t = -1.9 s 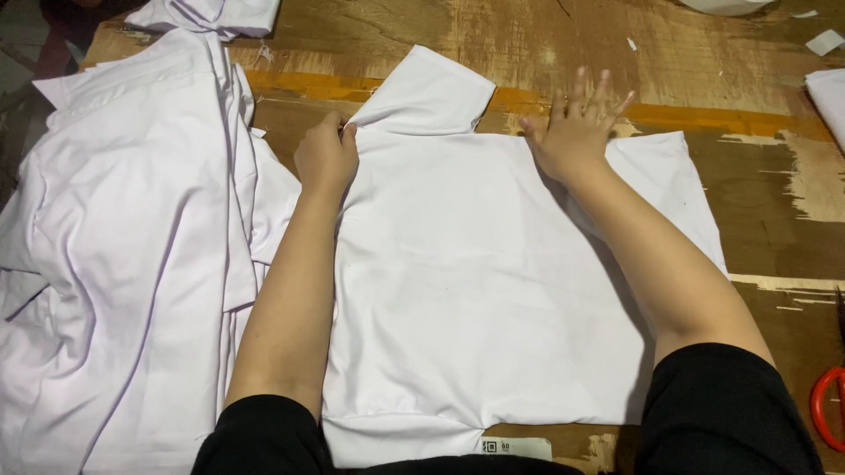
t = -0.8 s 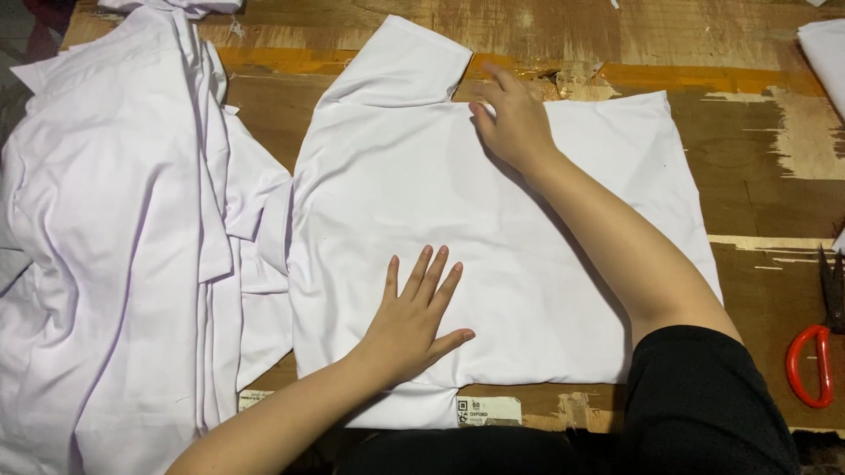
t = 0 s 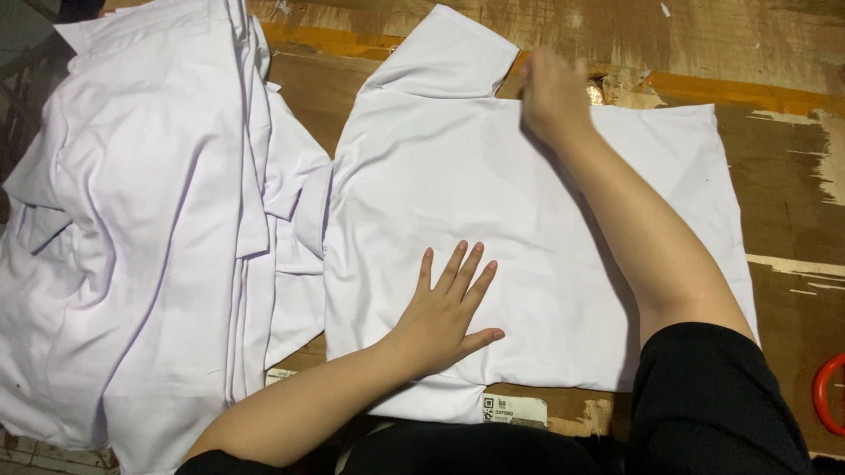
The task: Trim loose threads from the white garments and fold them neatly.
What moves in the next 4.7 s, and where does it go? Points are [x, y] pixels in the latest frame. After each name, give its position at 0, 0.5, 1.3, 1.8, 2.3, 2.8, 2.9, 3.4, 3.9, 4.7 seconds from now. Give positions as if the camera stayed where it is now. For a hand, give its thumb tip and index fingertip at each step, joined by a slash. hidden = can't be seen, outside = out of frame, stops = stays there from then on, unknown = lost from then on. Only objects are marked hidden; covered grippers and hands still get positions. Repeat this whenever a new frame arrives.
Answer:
left hand: [506, 331]/[493, 267] [340, 185]/[326, 176] [411, 276]/[396, 221] [334, 205]/[344, 189] [339, 220]/[334, 197] [514, 449]/[527, 442] [479, 334]/[478, 331] [447, 290]/[422, 252] [509, 138]/[491, 110] [507, 139]/[493, 109]
right hand: [530, 72]/[527, 74] [382, 172]/[385, 169] [583, 3]/[607, 40] [345, 254]/[353, 196] outside/[324, 418] [394, 303]/[392, 244] [396, 283]/[390, 237] [782, 176]/[836, 174] [590, 120]/[594, 97] [770, 121]/[820, 122]

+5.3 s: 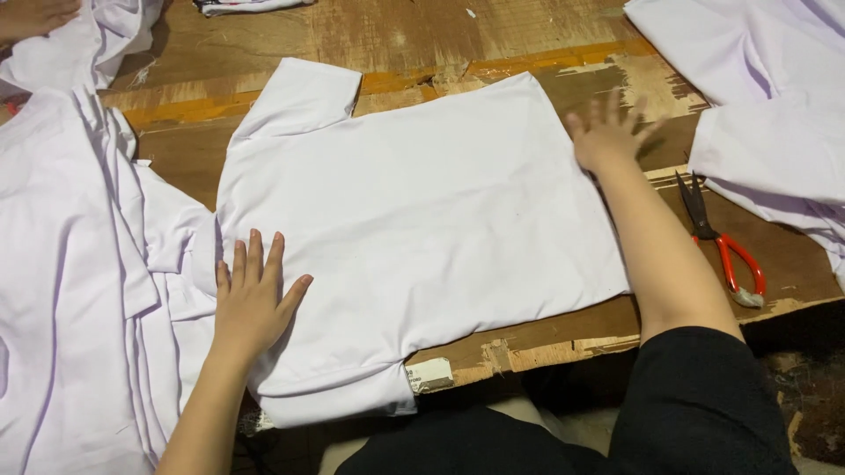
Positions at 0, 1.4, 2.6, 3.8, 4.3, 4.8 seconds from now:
white short-sleeved shirt: [407, 214] [407, 214] [410, 213] [398, 223] [394, 197] [402, 217]
left hand: [305, 278]/[277, 235] [319, 325]/[279, 285] [231, 106]/[226, 127] [238, 109]/[209, 92] [301, 347]/[284, 305] [303, 356]/[279, 313]
right hand: [569, 111]/[592, 92] [507, 83]/[507, 69] [536, 58]/[541, 57] [555, 95]/[561, 82] [618, 256]/[615, 222] [614, 282]/[623, 256]

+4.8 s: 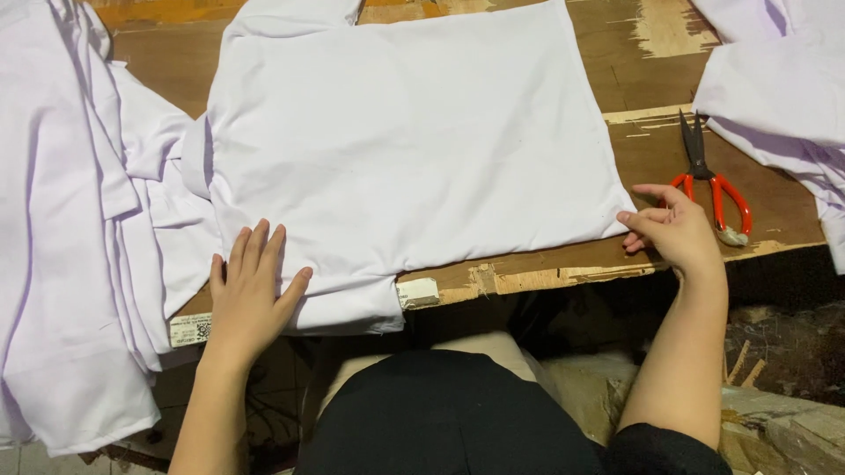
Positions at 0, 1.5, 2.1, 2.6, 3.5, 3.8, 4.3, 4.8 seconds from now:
left hand: [307, 271]/[282, 230] [359, 216]/[324, 181] [349, 226]/[316, 195] [340, 246]/[302, 212] [243, 242]/[247, 217] [307, 252]/[310, 220] [362, 197]/[348, 160] [367, 155]/[349, 132]
right hand: [619, 217]/[630, 193] [398, 238]/[393, 195] [604, 148]/[658, 146] [387, 137]/[384, 102] [277, 381]/[249, 303] [408, 184]/[384, 171] [439, 109]/[437, 83] [511, 59]/[546, 31]

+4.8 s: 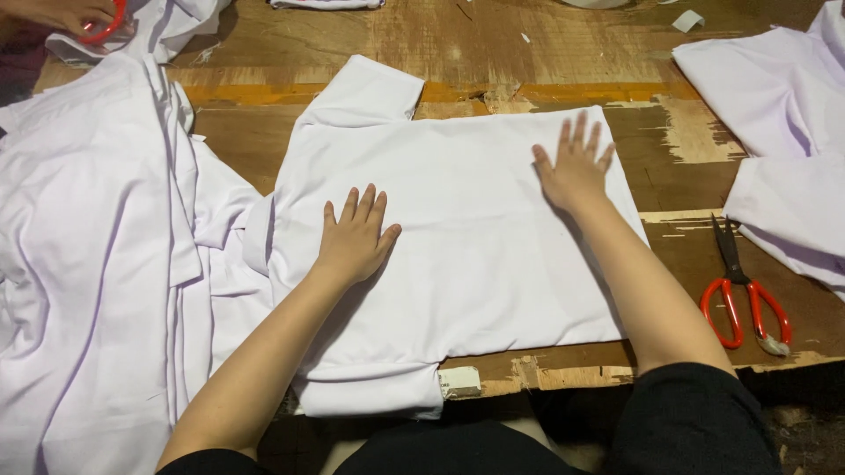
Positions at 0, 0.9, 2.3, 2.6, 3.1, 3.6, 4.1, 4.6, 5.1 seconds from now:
left hand: [398, 222]/[381, 199] [405, 206]/[387, 181] [402, 208]/[386, 184] [403, 210]/[386, 185] [386, 223]/[380, 194] [348, 328]/[331, 286] [338, 325]/[328, 288] [331, 329]/[323, 292] [332, 330]/[324, 293]
right hand: [533, 146]/[565, 124] [532, 161]/[530, 150] [581, 141]/[586, 142] [636, 131]/[639, 134] [686, 131]/[682, 160] [631, 136]/[672, 135] [531, 102]/[540, 99] [420, 84]/[427, 88] [472, 42]/[468, 33]

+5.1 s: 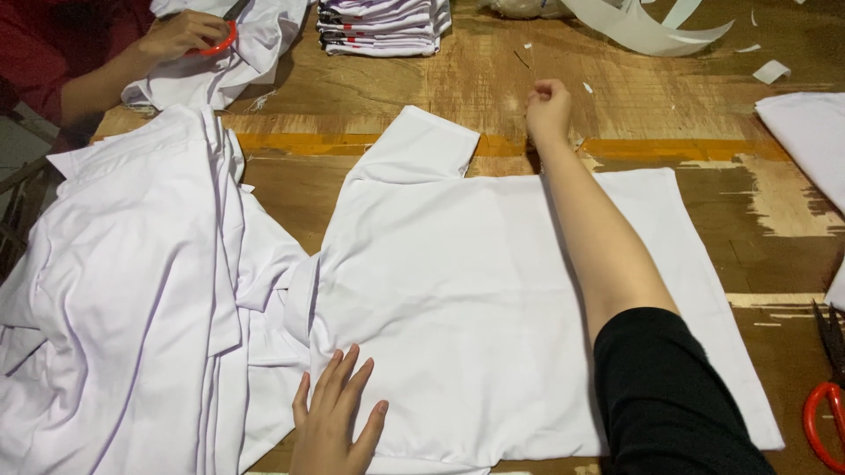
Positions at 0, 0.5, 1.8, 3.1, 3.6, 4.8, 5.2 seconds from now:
white short-sleeved shirt: [515, 303] [515, 303] [520, 315] [533, 309] [535, 306] [559, 308] [559, 308]
red-handled scissors: [834, 380] [834, 380] outside [588, 151] [561, 149] [616, 156] [828, 303]
left hand: [380, 406]/[374, 363] [352, 387]/[366, 370] [490, 117]/[486, 120] [488, 116]/[488, 113] [494, 114]/[496, 114] [470, 76]/[464, 78] [345, 161]/[312, 152]
right hand: [535, 94]/[531, 84] [715, 257]/[701, 240] outside [550, 186]/[583, 164] [524, 187]/[565, 158] [595, 173]/[612, 178] [785, 306]/[807, 346]

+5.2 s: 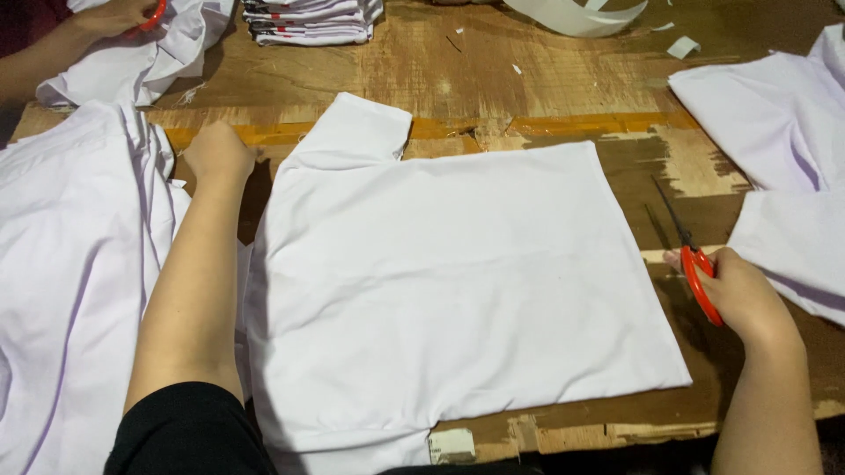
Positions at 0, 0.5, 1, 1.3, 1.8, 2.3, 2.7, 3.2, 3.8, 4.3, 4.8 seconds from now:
white short-sleeved shirt: [442, 274] [442, 274] [442, 274] [442, 274] [442, 274] [442, 274] [442, 274] [455, 277] [450, 297] [444, 307] [438, 329]
red-handled scissors: [688, 245] [697, 290] stops
left hand: [267, 153]/[231, 146] [315, 291]/[306, 251] [338, 417]/[342, 411] [327, 435]/[337, 432] [335, 430]/[340, 430] [336, 428]/[345, 423] [279, 448]/[289, 437] [361, 452]/[352, 442] outside outside outside
right hand: [665, 254]/[687, 288] [681, 299]/[713, 320] [483, 167]/[481, 158] [469, 161]/[473, 163] [486, 110]/[488, 117] [483, 100]/[510, 119] [616, 301]/[615, 276] [657, 348]/[673, 324] [693, 356]/[717, 349] [591, 393]/[595, 351] [654, 403]/[642, 390]

